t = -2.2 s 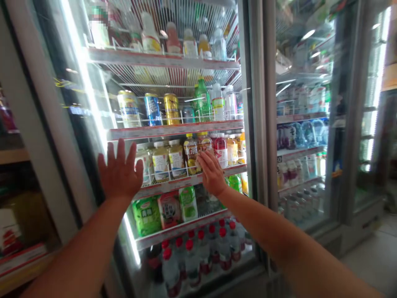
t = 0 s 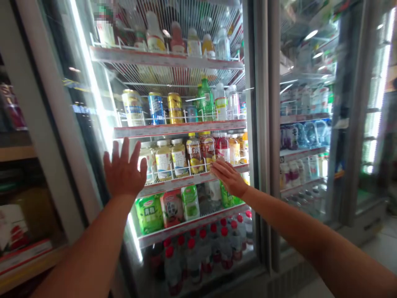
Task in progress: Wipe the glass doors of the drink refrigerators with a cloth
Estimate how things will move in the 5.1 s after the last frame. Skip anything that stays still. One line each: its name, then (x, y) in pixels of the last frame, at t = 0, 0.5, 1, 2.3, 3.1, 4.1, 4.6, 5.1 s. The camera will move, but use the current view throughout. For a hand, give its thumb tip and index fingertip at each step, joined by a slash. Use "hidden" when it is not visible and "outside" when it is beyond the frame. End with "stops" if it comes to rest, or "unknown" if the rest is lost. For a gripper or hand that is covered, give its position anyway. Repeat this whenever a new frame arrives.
crumpled beige patterned cloth: (216, 167) (226, 160) (237, 152) (166, 178) (164, 183) hidden hidden hidden
right hand: (221, 172)/(211, 165) (230, 166)/(220, 157) (240, 158)/(236, 146) (173, 187)/(154, 182) (171, 189)/(153, 185) unknown

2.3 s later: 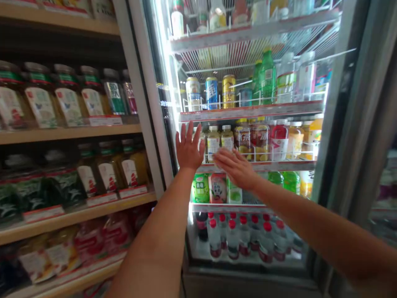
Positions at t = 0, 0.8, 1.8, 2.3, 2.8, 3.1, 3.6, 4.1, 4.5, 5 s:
crumpled beige patterned cloth: (220, 157) (218, 161) hidden hidden hidden (253, 140) (216, 155) (223, 180) (226, 176) (242, 180)

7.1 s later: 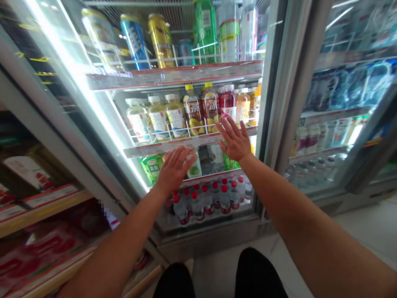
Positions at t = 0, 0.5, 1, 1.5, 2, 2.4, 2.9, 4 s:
crumpled beige patterned cloth: (186, 157) (154, 166) (119, 165) (118, 149) (186, 125) (201, 130) (188, 149) (127, 151)
left hand: (182, 161)/(193, 152) (152, 172)/(165, 164) (131, 176)/(131, 164) (142, 161)/(125, 148) (188, 145)/(194, 128) (202, 147)/(212, 137) (185, 158)/(196, 148) (135, 165)/(141, 152)

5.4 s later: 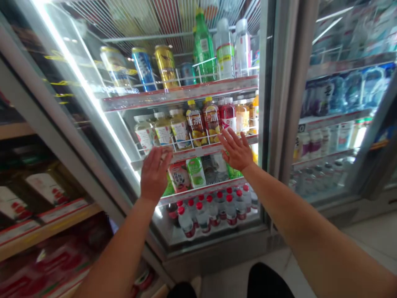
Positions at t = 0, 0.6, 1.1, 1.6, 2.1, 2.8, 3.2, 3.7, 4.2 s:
crumpled beige patterned cloth: (163, 156) (202, 146) (183, 158) (151, 173) (125, 185) (118, 172) (122, 165) (162, 147) (198, 146)
left hand: (166, 167)/(175, 155) (201, 161)/(212, 150) (182, 170)/(191, 158) (148, 179)/(157, 167) (133, 190)/(129, 175) (128, 181)/(120, 165) (131, 172)/(124, 157) (165, 159)/(174, 147) (203, 159)/(211, 153)

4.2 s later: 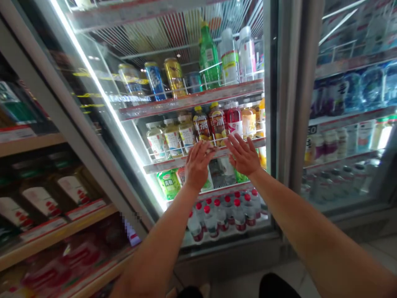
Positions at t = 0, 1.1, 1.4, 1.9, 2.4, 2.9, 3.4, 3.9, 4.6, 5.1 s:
crumpled beige patterned cloth: (205, 150) (186, 184) (151, 169) (135, 191) (142, 174) (187, 178) (215, 176) (217, 166) (226, 165) (231, 175)
left hand: (210, 162)/(218, 157) (180, 185)/(191, 182) (154, 179)/(160, 166) (145, 194)/(139, 181) (152, 179)/(149, 166) (185, 181)/(192, 172) (212, 177)/(221, 172) (216, 169)/(226, 158) (220, 176)/(232, 166) (153, 157)/(137, 142)
right hand: (230, 154)/(226, 141) (232, 154)/(225, 141) (231, 154)/(225, 141) (231, 154)/(224, 141) (231, 154)/(225, 141) (231, 154)/(225, 141) (231, 154)/(225, 141) (231, 155)/(226, 141) (231, 160)/(224, 149) (234, 175)/(232, 161)

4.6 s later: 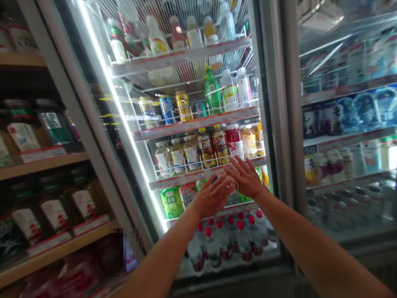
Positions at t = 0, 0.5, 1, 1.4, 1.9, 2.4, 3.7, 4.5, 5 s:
crumpled beige patterned cloth: (226, 184) (232, 194) (237, 188) (235, 192) (224, 188) (200, 186) (179, 193) (224, 188) (243, 168)
left hand: (221, 194)/(232, 185) (159, 174)/(147, 160) (153, 179)/(150, 165) stops
right hand: (231, 179)/(224, 167) (235, 193)/(232, 180) (237, 199)/(233, 184) (241, 198)/(231, 190) (227, 195)/(219, 185) (207, 195)/(192, 187) (187, 198)/(173, 194) (235, 188)/(221, 185) (246, 179)/(238, 172)

